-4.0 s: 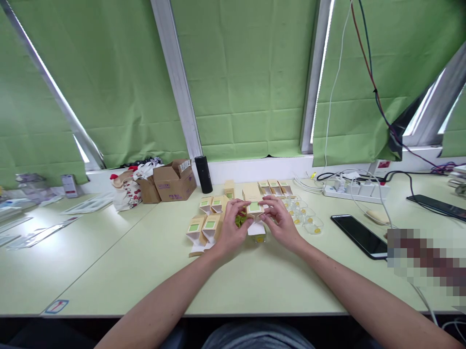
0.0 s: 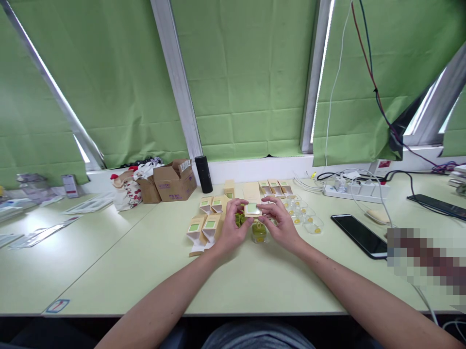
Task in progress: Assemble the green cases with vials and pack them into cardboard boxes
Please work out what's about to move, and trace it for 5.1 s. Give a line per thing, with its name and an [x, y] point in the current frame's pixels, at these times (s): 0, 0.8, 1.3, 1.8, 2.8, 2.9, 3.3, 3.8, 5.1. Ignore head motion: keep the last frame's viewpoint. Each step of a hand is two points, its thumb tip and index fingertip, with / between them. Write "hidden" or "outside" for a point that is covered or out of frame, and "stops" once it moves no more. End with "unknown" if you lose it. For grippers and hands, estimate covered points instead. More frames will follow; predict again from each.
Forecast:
small tan cardboard box with green label: [253, 207] [253, 206] [253, 205] [251, 202] [247, 206] [246, 208] [249, 213] [255, 231] [250, 232]
assembled green case with clear cover: [258, 232] [258, 232] [258, 232] [258, 232] [258, 232] [258, 232] [264, 228] stops
left hand: [253, 216]/[248, 205] [253, 216]/[247, 206] [252, 216]/[247, 206] [251, 216]/[247, 202] [247, 209]/[241, 199] [246, 210]/[240, 199] [246, 220]/[245, 206] [250, 237]/[250, 223] [246, 219]/[248, 209]
right hand: [261, 216]/[257, 209] [261, 215]/[257, 210] [261, 215]/[257, 210] [259, 217]/[254, 206] [264, 218]/[257, 208] [261, 221]/[257, 214] [265, 230]/[264, 224] [270, 228]/[268, 222] [270, 228]/[268, 223]

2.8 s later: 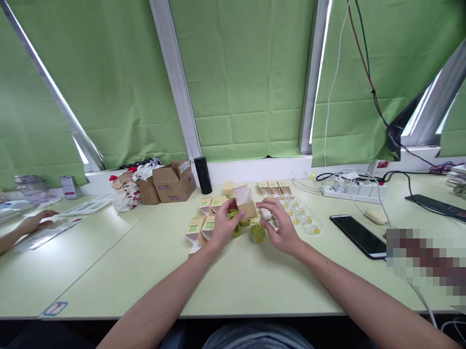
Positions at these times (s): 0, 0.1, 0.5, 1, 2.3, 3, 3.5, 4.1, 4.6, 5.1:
small tan cardboard box with green label: [246, 207] [245, 209] [248, 214] [254, 232] [249, 233] [252, 232] [253, 233] [254, 235] stops
assembled green case with clear cover: [258, 233] [258, 233] [263, 229] [269, 228] [267, 228] [267, 226] [269, 214] [257, 209] stops
left hand: [246, 210]/[240, 200] [245, 211]/[239, 200] [245, 221]/[244, 207] [249, 238]/[249, 224] [245, 220]/[247, 210] [234, 226]/[247, 210] [235, 228]/[247, 211] stops
right hand: [262, 219]/[255, 209] [260, 222]/[255, 215] [264, 231]/[263, 225] [269, 229]/[267, 223] [269, 229]/[267, 224] [271, 232]/[268, 224] [271, 217]/[271, 210] [262, 214]/[259, 203] [263, 214]/[259, 205] [262, 216]/[258, 209]

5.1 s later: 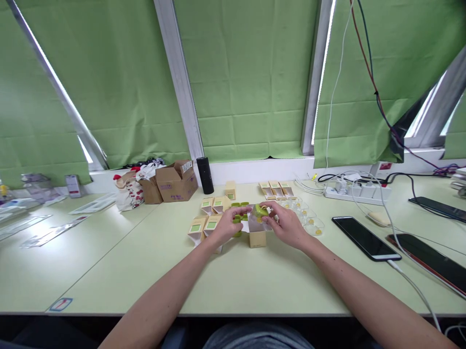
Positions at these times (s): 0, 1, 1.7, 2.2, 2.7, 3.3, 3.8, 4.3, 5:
assembled green case with clear cover: [260, 212] [256, 225] [256, 227] stops
left hand: [240, 229]/[252, 211] [239, 229]/[252, 210] [239, 229]/[252, 210] [240, 229]/[253, 211] [241, 228]/[253, 211] [244, 226]/[253, 211] [253, 223]/[253, 210] stops
right hand: [265, 216]/[260, 209] [260, 231]/[257, 223] [259, 222]/[257, 226] [260, 224]/[256, 229] [268, 213]/[263, 212] [269, 218]/[265, 208] [268, 218]/[265, 207] [269, 222]/[265, 208] [263, 222]/[263, 209]

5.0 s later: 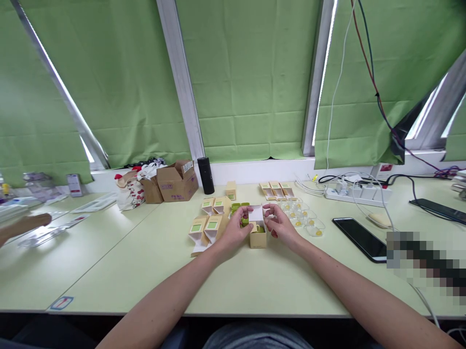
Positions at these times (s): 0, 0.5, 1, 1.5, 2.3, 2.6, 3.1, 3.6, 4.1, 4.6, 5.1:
right hand: [264, 222]/[264, 210] [260, 224]/[262, 211] [259, 224]/[260, 212] [258, 224]/[260, 212] [263, 227]/[261, 212] [264, 222]/[261, 214] [260, 229]/[260, 223] [262, 231]/[263, 229] [262, 224]/[262, 222] stops

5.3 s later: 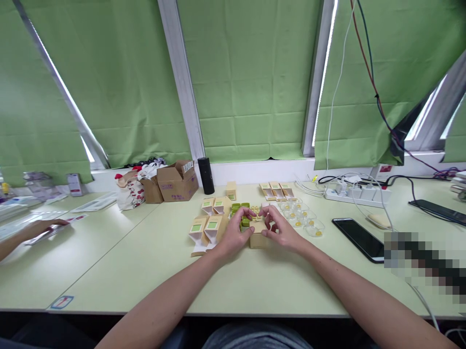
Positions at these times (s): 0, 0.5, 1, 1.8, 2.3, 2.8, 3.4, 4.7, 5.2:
small tan cardboard box with green label: [258, 237] [257, 234] [260, 233] [262, 232] [263, 231] [252, 194] [246, 194] [244, 190] [243, 190]
left hand: [254, 228]/[254, 217] [250, 222]/[253, 217] [246, 225]/[251, 219] [254, 225]/[256, 219] [262, 235]/[266, 222] [250, 197]/[255, 183] [243, 195]/[247, 189] [252, 199]/[250, 191] unknown
right hand: [263, 232]/[260, 219] [267, 229]/[262, 214] [273, 232]/[260, 214] [273, 228]/[265, 221] [276, 226]/[267, 220] [270, 225]/[268, 222] [267, 227]/[267, 225] [265, 230]/[263, 227] [264, 231]/[263, 229]

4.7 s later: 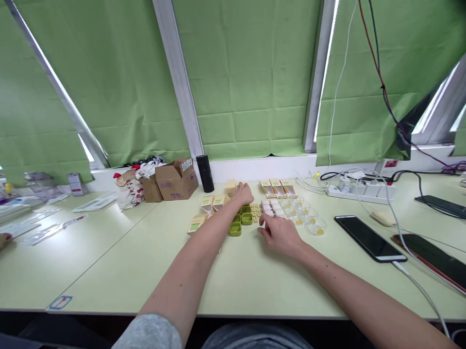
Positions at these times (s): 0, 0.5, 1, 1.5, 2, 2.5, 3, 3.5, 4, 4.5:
green plastic case: [234, 230] [234, 230] [234, 230] [234, 230] [234, 230] [237, 230] [248, 231] [255, 223] [257, 216] [258, 214]
right hand: [263, 229]/[262, 227] [262, 230]/[261, 228] [262, 231]/[261, 229] [262, 232]/[260, 229] [260, 238]/[260, 236] [261, 240]/[260, 239] [260, 234]/[257, 224] [260, 231]/[255, 215] [262, 224]/[261, 208] [261, 220]/[264, 206]

